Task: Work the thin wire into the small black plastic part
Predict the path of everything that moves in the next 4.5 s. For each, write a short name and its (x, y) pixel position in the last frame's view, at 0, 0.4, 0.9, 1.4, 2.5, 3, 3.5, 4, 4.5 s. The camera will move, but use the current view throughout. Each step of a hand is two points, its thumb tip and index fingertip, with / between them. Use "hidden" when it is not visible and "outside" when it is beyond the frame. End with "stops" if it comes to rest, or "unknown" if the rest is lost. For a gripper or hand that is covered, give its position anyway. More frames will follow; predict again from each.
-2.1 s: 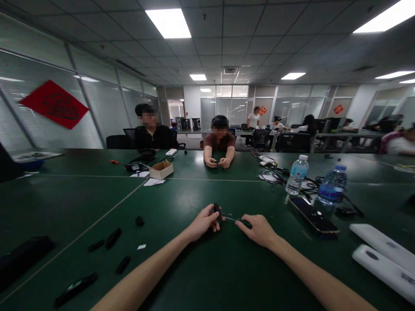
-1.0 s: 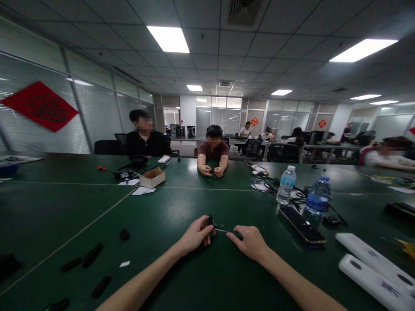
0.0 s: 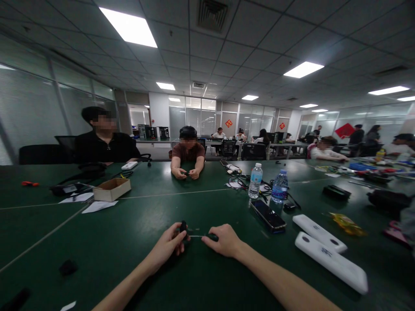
right hand: (205, 238)/(209, 240) (205, 239)/(210, 240) (204, 238)/(209, 240) (204, 239)/(209, 242) (207, 230)/(210, 234) (206, 234)/(208, 230) stops

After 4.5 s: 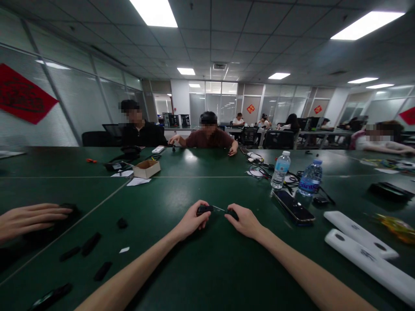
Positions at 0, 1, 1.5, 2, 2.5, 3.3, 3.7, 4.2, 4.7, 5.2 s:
right hand: (228, 216)/(228, 212) (228, 218)/(228, 217) (228, 218)/(229, 219) (228, 218)/(229, 219) (228, 219)/(229, 221) (228, 221)/(226, 217) (227, 220)/(225, 215) (227, 218)/(224, 214) (226, 220)/(225, 218) (226, 220)/(225, 218)

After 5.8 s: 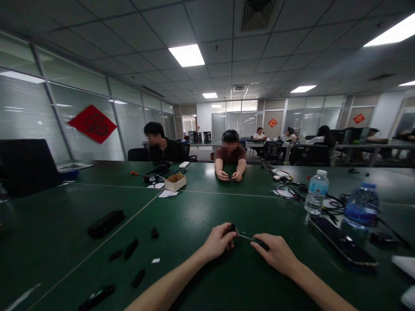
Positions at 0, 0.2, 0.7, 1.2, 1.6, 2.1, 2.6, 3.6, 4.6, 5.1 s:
thin metal wire tool with black handle: (255, 240) (260, 232) (256, 241) (255, 240) (255, 241) (256, 242) (263, 230) (257, 242) stops
right hand: (255, 244)/(252, 240) (259, 236)/(255, 232) (255, 245)/(253, 245) (254, 245)/(252, 243) (255, 245)/(252, 242) (255, 246)/(253, 243) (261, 232)/(256, 229) (255, 245)/(253, 245) stops

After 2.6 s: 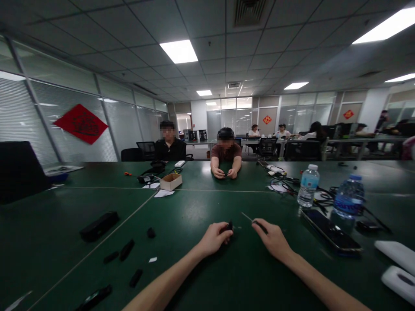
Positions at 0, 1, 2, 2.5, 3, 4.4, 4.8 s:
thin metal wire tool with black handle: (257, 224) (252, 236) stops
right hand: (256, 226)/(251, 224) (250, 239)/(248, 239) (251, 240)/(249, 242) (250, 239)/(248, 240) (251, 241)/(250, 244) stops

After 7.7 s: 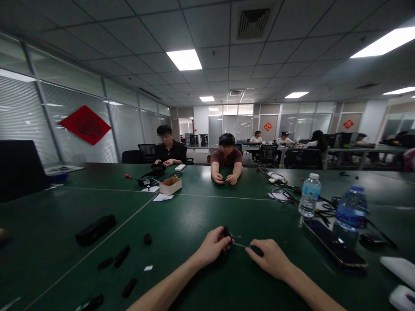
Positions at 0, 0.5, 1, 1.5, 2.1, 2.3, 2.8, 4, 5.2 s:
thin metal wire tool with black handle: (252, 248) (252, 249) (253, 248) (253, 248) (253, 248) (253, 247) (252, 246) (253, 248) (259, 237)
right hand: (249, 250)/(251, 255) (249, 250)/(252, 256) (250, 250)/(252, 255) (251, 249)/(251, 253) (250, 248)/(251, 253) (250, 248)/(250, 251) (250, 247)/(250, 250) (250, 248)/(251, 253) (255, 237)/(252, 240)

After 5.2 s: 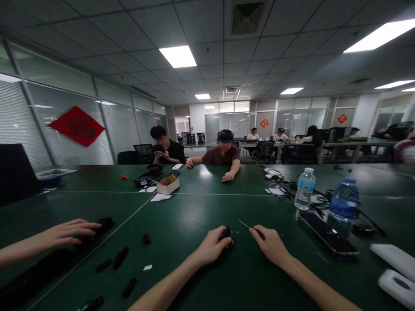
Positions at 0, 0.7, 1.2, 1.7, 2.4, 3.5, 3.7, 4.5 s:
thin metal wire tool with black handle: (255, 231) (249, 241) stops
right hand: (252, 231)/(249, 234) (246, 242)/(247, 246) stops

